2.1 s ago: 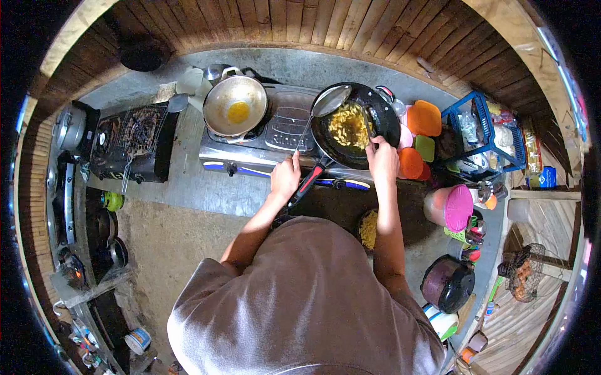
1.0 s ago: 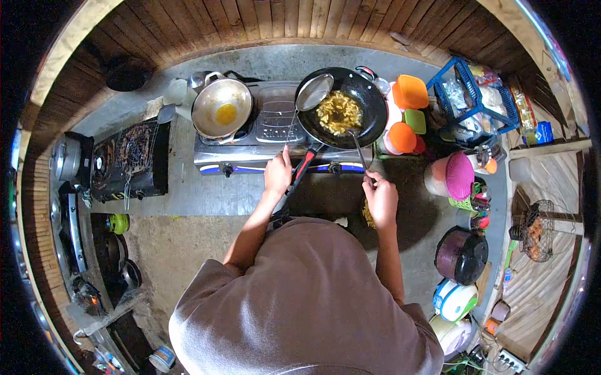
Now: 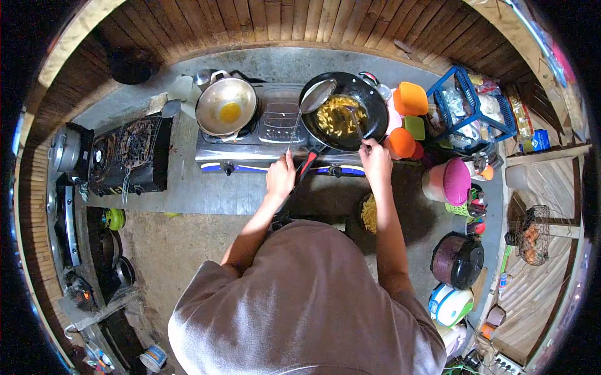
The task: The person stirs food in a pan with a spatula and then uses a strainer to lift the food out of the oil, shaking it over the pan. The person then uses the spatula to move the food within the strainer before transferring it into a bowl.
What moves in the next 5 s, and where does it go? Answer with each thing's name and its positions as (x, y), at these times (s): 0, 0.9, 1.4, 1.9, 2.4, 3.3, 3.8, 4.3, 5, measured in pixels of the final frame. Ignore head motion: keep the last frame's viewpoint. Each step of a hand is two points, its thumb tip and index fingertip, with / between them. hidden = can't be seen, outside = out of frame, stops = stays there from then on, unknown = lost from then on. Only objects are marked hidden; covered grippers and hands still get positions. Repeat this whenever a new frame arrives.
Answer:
long-handled metal spatula: (359, 128) (350, 145) (356, 165) (352, 138) (357, 114) (361, 158) (361, 161) (360, 137) (358, 119)
left hand: (289, 150)/(287, 161) (289, 147)/(287, 159) (292, 145)/(290, 157) (291, 142)/(288, 156) (291, 136)/(289, 152) (296, 146)/(292, 159) (288, 146)/(286, 159) (286, 141)/(282, 157) (288, 135)/(285, 150)
right hand: (363, 145)/(366, 141) (353, 169)/(357, 162) (360, 191)/(365, 183) (356, 163)/(359, 156) (358, 131)/(363, 125) (364, 184)/(369, 178) (365, 184)/(369, 179) (363, 158)/(368, 153) (362, 137)/(365, 131)

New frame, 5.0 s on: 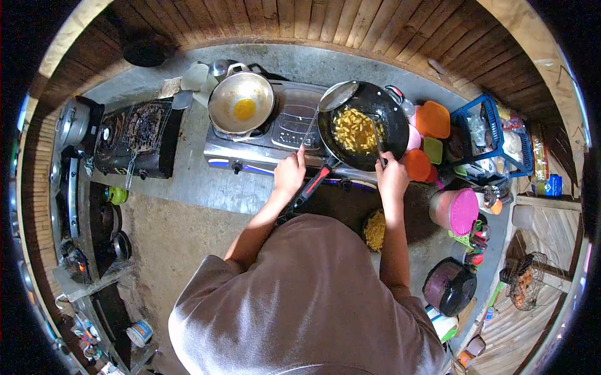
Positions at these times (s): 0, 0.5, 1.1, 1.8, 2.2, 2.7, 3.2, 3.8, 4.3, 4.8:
metal mesh strainer: (335, 97) (339, 106) (345, 101) (345, 93) (341, 95) (341, 107) (347, 111) (345, 107) (342, 102) (339, 97)
long-handled metal spatula: (378, 141) (379, 173) (379, 177) (373, 131) (365, 149) (366, 183) (370, 192) (377, 162) (377, 134) (379, 131)
left hand: (303, 147)/(298, 160) (305, 155)/(299, 168) (309, 149)/(303, 164) (309, 141)/(302, 151) (309, 143)/(302, 159) (305, 155)/(303, 168) (308, 158)/(300, 167) (308, 155)/(299, 167) (307, 147)/(300, 161) (307, 142)/(301, 160)
right hand: (380, 160)/(384, 154) (380, 197)/(385, 193) (380, 203)/(385, 196) (377, 150)/(380, 145) (369, 171)/(373, 165) (367, 209)/(371, 203) (369, 216)/(374, 210) (376, 187)/(381, 180) (378, 155)/(383, 150) (381, 150)/(385, 143)

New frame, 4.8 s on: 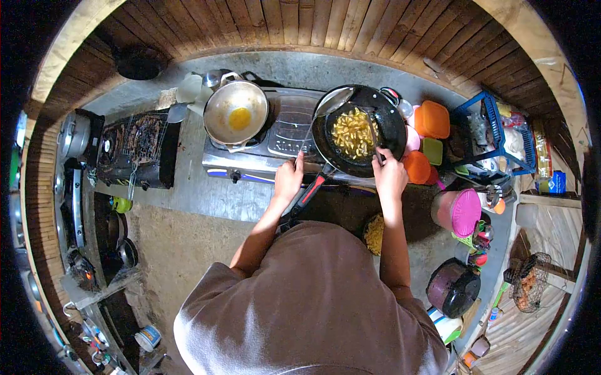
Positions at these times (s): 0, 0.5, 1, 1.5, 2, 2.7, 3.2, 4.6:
metal mesh strainer: (332, 103) (334, 108) (340, 115) (336, 112) (337, 101) (337, 101) (339, 113) (342, 110)
long-handled metal spatula: (374, 137) (364, 151) (360, 180) (366, 195) (368, 161) (368, 150) (360, 186) (368, 153)
left hand: (301, 151)/(296, 169) (302, 156)/(296, 171) (304, 163)/(298, 179) (301, 160)/(296, 173) (301, 150)/(297, 163) (302, 150)/(298, 163) (301, 163)/(296, 174) (302, 160)/(294, 173)
right hand: (376, 156)/(380, 149) (366, 175)/(370, 169) (362, 206)/(366, 198) (368, 219)/(373, 211) (371, 182)/(375, 176) (370, 173)/(375, 167) (362, 211)/(368, 204) (371, 171)/(375, 165)

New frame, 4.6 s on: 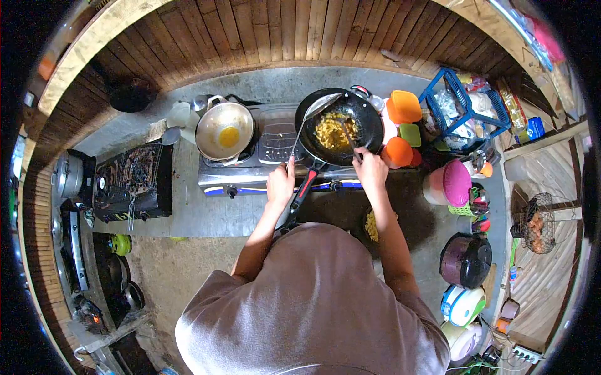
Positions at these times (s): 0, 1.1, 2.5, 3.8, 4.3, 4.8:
long-handled metal spatula: (349, 140) (360, 180) (349, 131) (349, 184) (350, 178) (349, 156)
left hand: (292, 157)/(287, 172) (294, 164)/(290, 178) (289, 152)/(286, 166) (291, 169)/(290, 181) (289, 168)/(287, 178) (289, 157)/(286, 170)
right hand: (356, 156)/(358, 150) (367, 203)/(370, 194) (354, 146)/(357, 140) (354, 205)/(358, 197) (356, 200)/(359, 192) (357, 177)/(360, 170)

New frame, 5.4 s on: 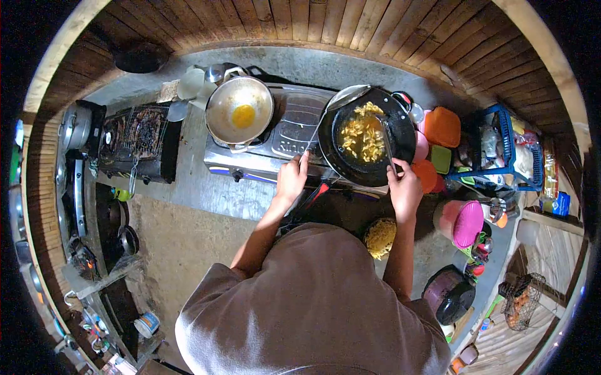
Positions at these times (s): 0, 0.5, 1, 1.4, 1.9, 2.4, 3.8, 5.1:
metal mesh strainer: (345, 98) (343, 102) (338, 118) (341, 121) (345, 118) (344, 105) (349, 120) (345, 102)
long-handled metal spatula: (387, 146) (382, 149) (366, 186) (365, 208) (369, 208) (381, 164) (370, 209) (384, 146)
left hand: (306, 152)/(302, 164) (306, 154)/(302, 166) (300, 171)/(296, 182) (302, 175)/(300, 182) (303, 171)/(300, 179) (302, 158)/(296, 169) (303, 171)/(298, 179) (308, 154)/(301, 165)
right hand: (391, 166)/(396, 160) (384, 168)/(389, 161) (367, 210)/(372, 202) (365, 233)/(371, 225) (368, 232)/(374, 223) (381, 180)/(385, 174) (370, 233)/(375, 226) (386, 165)/(390, 159)

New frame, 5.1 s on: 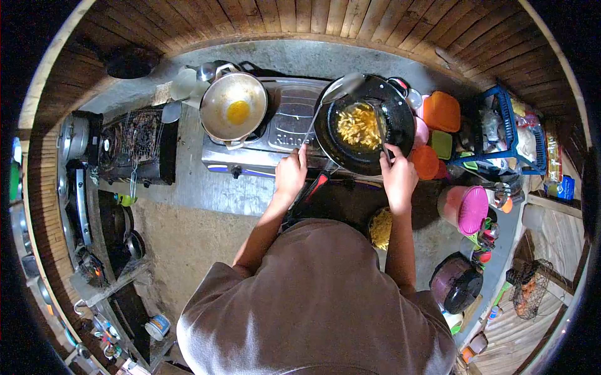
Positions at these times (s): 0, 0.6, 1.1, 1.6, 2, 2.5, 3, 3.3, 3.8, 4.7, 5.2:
metal mesh strainer: (339, 90) (339, 106) (337, 112) (339, 98) (340, 91) (342, 98) (342, 115) (345, 116) (344, 109) (351, 87) (345, 85)
long-handled metal spatula: (381, 133) (375, 176) (378, 197) (364, 178) (381, 139) (375, 144) (377, 185) (383, 200) (382, 191) (389, 137) (382, 132)
left hand: (305, 146)/(299, 157) (298, 160)/(292, 170) (296, 166)/(290, 175) (300, 151)/(291, 163) (300, 150)/(293, 162) (304, 152)/(296, 164) (301, 167)/(292, 178) (301, 167)/(292, 177) (301, 160)/(291, 171) (315, 135)/(305, 145) (306, 137)/(298, 147)
right hand: (384, 152)/(388, 145) (376, 201)/(380, 192) (379, 221)/(385, 211) (368, 203)/(371, 194) (383, 160)/(387, 151) (380, 168)/(383, 160) (380, 212)/(384, 203) (383, 224)/(388, 216) (382, 214)/(387, 207) (392, 157)/(396, 148) (385, 153)/(390, 143)

